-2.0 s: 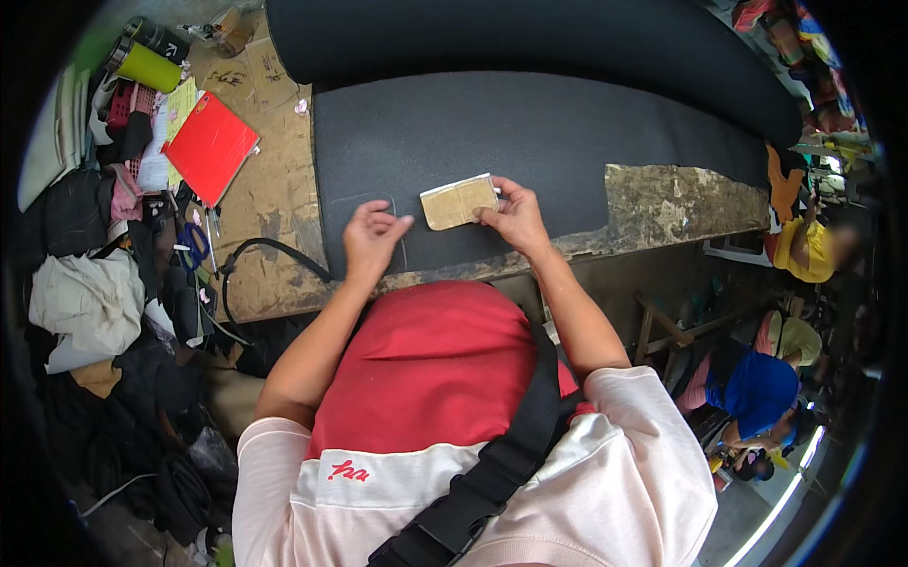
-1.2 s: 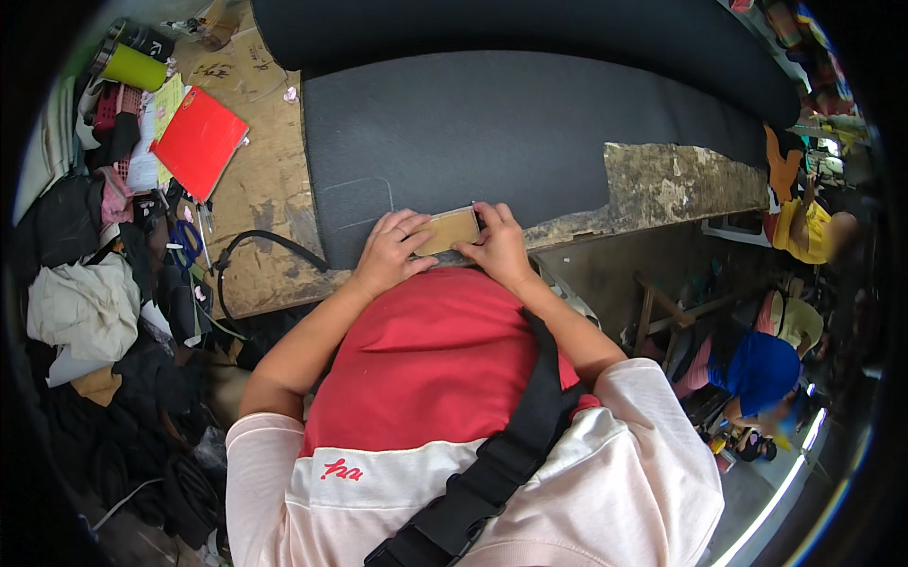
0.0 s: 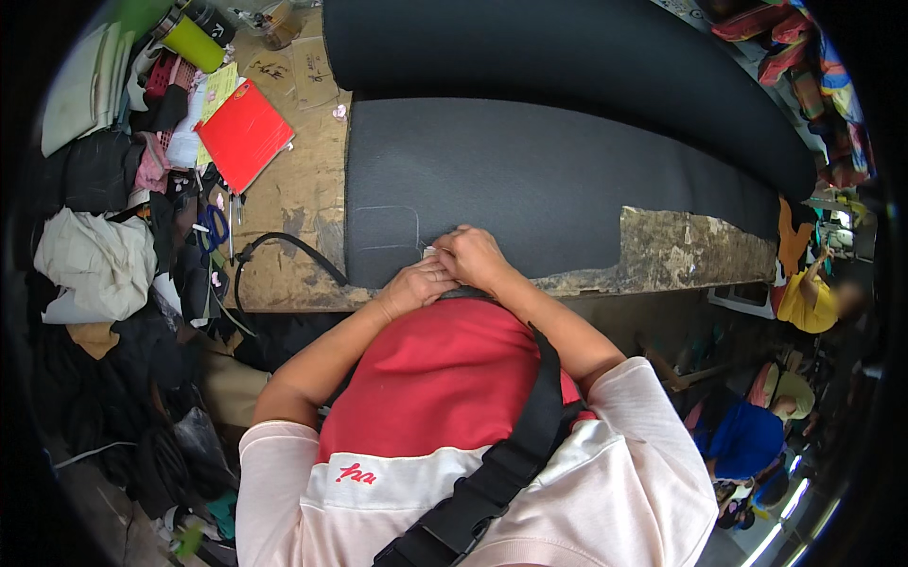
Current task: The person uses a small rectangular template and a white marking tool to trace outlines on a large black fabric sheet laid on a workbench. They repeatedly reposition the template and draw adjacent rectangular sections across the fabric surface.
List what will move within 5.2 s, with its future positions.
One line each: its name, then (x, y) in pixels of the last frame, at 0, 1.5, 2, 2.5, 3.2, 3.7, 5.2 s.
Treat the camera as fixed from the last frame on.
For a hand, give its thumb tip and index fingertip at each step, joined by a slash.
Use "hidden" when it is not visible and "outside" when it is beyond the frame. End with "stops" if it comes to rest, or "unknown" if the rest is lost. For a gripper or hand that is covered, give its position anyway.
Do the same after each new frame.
small rectangular cardboard template: (440, 259) (450, 224) (461, 223) (517, 256) (514, 241) (512, 230) (578, 254)
white marking pencil: hidden (475, 207) (478, 250) (530, 232) (493, 245) (555, 258) (594, 232)
left hand: (440, 292)/(458, 284) (441, 248)/(455, 246) (445, 232)/(448, 215) (493, 257)/(488, 235) (502, 283)/(507, 272) (505, 251)/(510, 244) (553, 256)/(560, 237)
right hand: (445, 253)/(442, 247) (471, 207)/(473, 203) (484, 247)/(483, 236) (527, 255)/(523, 234) (502, 243)/(503, 240) (556, 258)/(553, 253) (587, 253)/(589, 230)

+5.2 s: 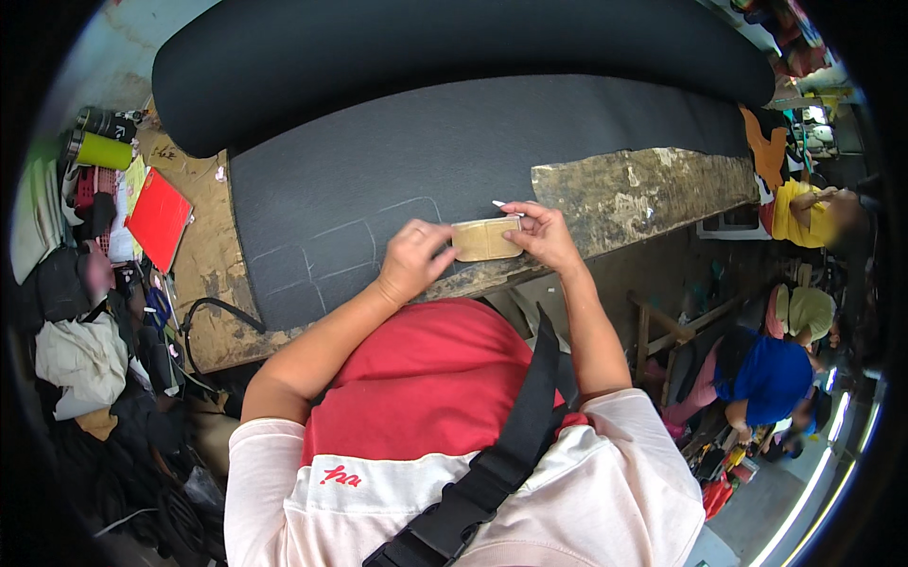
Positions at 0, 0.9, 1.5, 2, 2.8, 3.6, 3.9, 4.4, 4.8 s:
small rectangular cardboard template: (487, 238) (485, 236) (471, 202) (465, 202) (469, 198) (376, 193) stops
white marking pencil: (505, 207) (516, 211) (528, 236) (476, 177) (541, 152) (485, 149) (336, 188) (210, 252) (185, 271)
left hand: (457, 249)/(456, 227) (476, 266)/(487, 256) (466, 227)/(473, 219) (461, 225)/(472, 216) (466, 223)/(473, 215) (387, 190)/(352, 159) (321, 199)/(318, 174) (198, 270)/(186, 238) (171, 280)/(157, 244)
right hand: (503, 233)/(498, 207) (512, 209)/(515, 208) (525, 234)/(528, 232) (473, 177)/(475, 173) (530, 163)/(537, 149) (497, 155)/(486, 142) (356, 190)/(338, 192) (221, 261)/(216, 242) (194, 286)/(194, 280)

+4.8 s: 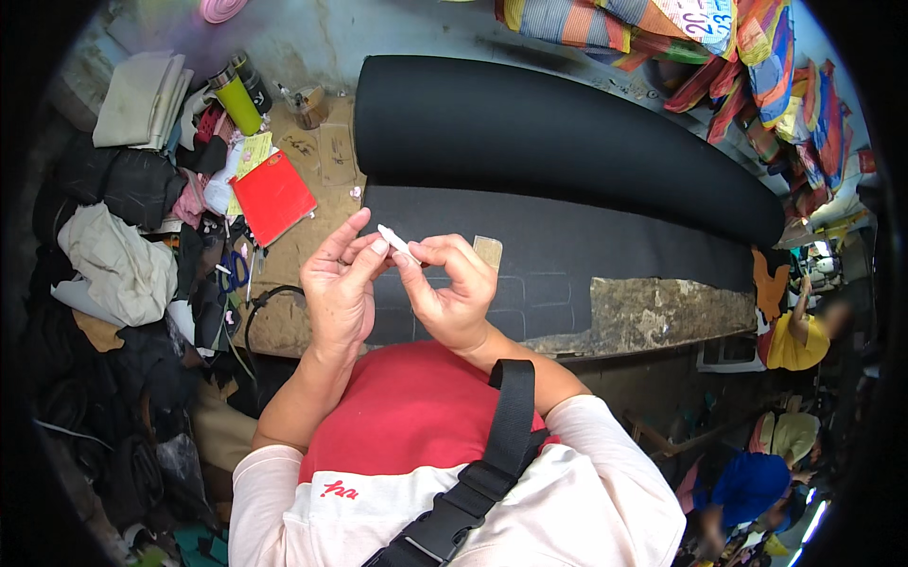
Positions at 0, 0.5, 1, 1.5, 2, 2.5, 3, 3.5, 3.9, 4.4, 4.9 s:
white marking pencil: (397, 244) (391, 233) (392, 224) (384, 221) (379, 226) (375, 222) (376, 225) (399, 253) (423, 273) (485, 246) (550, 237)
thin white paper strip: hidden hidden hidden hidden hidden hidden hidden (391, 250) (406, 289) (420, 277) (304, 301)
left hand: (377, 244)/(367, 211) (382, 234)/(372, 202) (375, 230)/(388, 214) (367, 222)/(377, 209) (376, 234)/(376, 214) (371, 229)/(371, 202) (372, 228)/(357, 185) (385, 252)/(374, 196) (400, 295)/(392, 260) (372, 306)/(361, 281) (295, 282)/(293, 272)
right hand: (401, 258)/(414, 253) (400, 248)/(410, 247) (405, 232)/(402, 231) (390, 232)/(387, 227) (391, 231)/(397, 230) (393, 241)/(394, 230) (393, 245)/(395, 235) (398, 247)/(386, 226) (414, 279)/(412, 276) (477, 244)/(476, 243) (553, 221)/(553, 217)

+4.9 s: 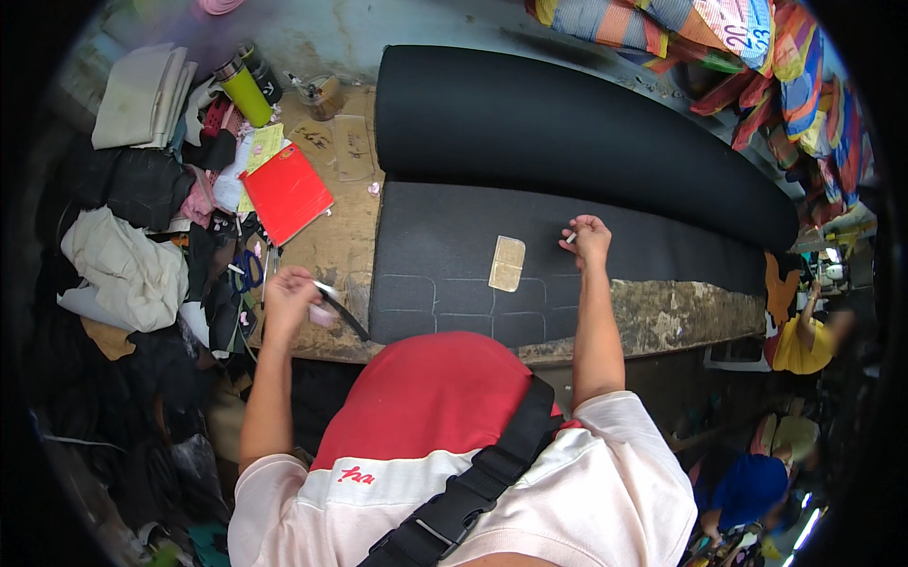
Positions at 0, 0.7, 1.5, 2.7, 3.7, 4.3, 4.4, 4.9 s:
small rectangular cardboard template: (506, 264) (443, 244) (405, 257) (400, 250) (408, 230) (430, 218) (439, 215) (445, 214)
white marking pencil: (572, 237) (520, 234) (455, 233) (408, 236) (446, 206) (465, 216) (475, 212) (480, 215)
left hand: (312, 283)/(309, 274) (346, 225)/(339, 203) (430, 298)/(427, 268) (432, 300)/(426, 270) (431, 280)/(430, 253) (387, 214)/(372, 196) (388, 203)/(367, 196) (403, 205)/(405, 182)
right hand: (575, 220)/(575, 217) (462, 267)/(461, 234) (451, 236)/(454, 230) (413, 237)/(413, 237) (445, 207)/(447, 204) (452, 238)/(455, 215) (464, 231)/(468, 209) (466, 234)/(471, 213)

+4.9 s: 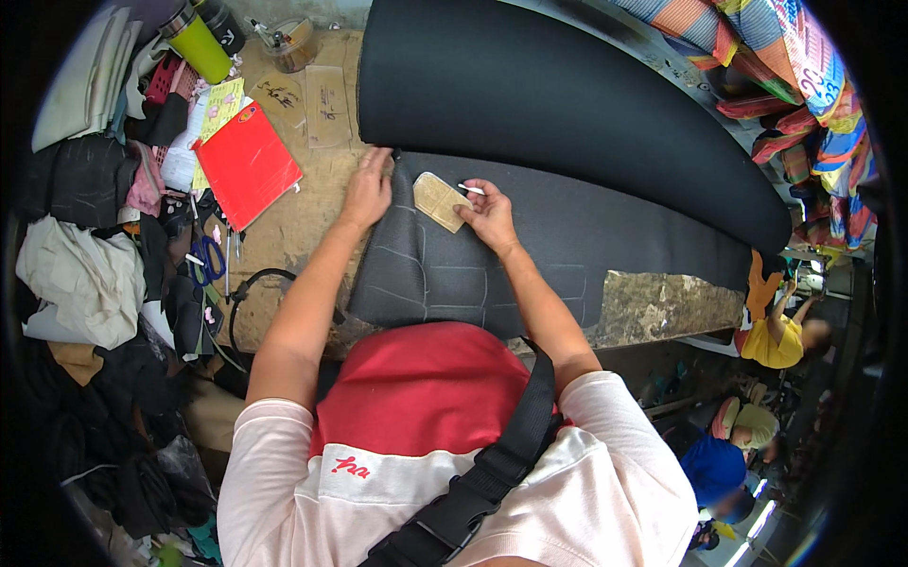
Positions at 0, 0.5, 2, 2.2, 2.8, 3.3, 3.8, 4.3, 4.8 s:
small rectangular cardboard template: (441, 201) (417, 190) (396, 202) (393, 200) (398, 197) (458, 236) (448, 243) (450, 243) (452, 206)
white marking pencil: (472, 189) (449, 173) (417, 174) (389, 176) (436, 211) (486, 216) (452, 222) (467, 210) (483, 199)
left hand: (385, 173)/(388, 147) (372, 193)/(368, 188) (419, 244)/(408, 206) (419, 245)/(407, 206) (405, 211)/(401, 188) (437, 248)/(429, 223) (445, 262)/(457, 253) (444, 264)/(457, 254) (445, 224)/(457, 215)
right hand: (456, 210)/(462, 185) (436, 196)/(439, 170) (416, 177)/(414, 170) (388, 177)/(387, 171) (444, 209)/(441, 202) (476, 236)/(480, 212) (455, 223)/(454, 217) (488, 246)/(490, 246) (484, 202)/(483, 194)

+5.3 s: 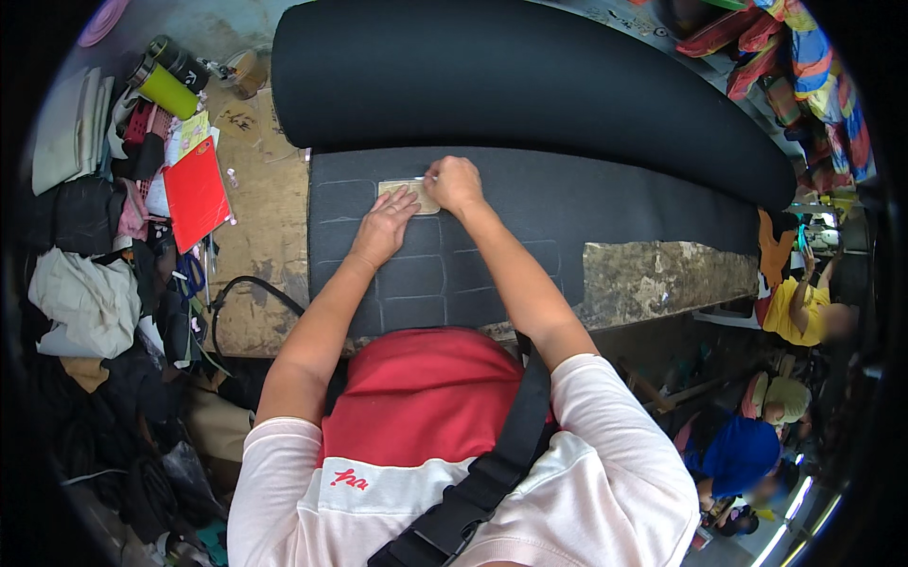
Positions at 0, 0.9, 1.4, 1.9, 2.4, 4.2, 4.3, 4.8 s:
small rectangular cardboard template: (409, 197) (471, 219) (468, 229) (467, 230) (467, 229) (532, 212) (533, 214) (523, 222)
white marking pencil: (424, 179) (491, 191) (480, 199) (474, 206) hidden (555, 198) (555, 200) (545, 201)
left hand: (404, 218)/(418, 206) (485, 261)/(469, 268) (470, 253)/(479, 237) (470, 251)/(479, 238) (470, 252)/(477, 240) (525, 236)/(519, 238) (527, 251)/(521, 244) (529, 268)/(531, 238)
right hand: (430, 177)/(431, 174) (488, 216)/(489, 193) (490, 201)/(483, 194) (471, 206)/(469, 204) (504, 235)/(505, 237) (541, 213)/(547, 194) (542, 216)/(547, 195) (546, 205)/(544, 197)

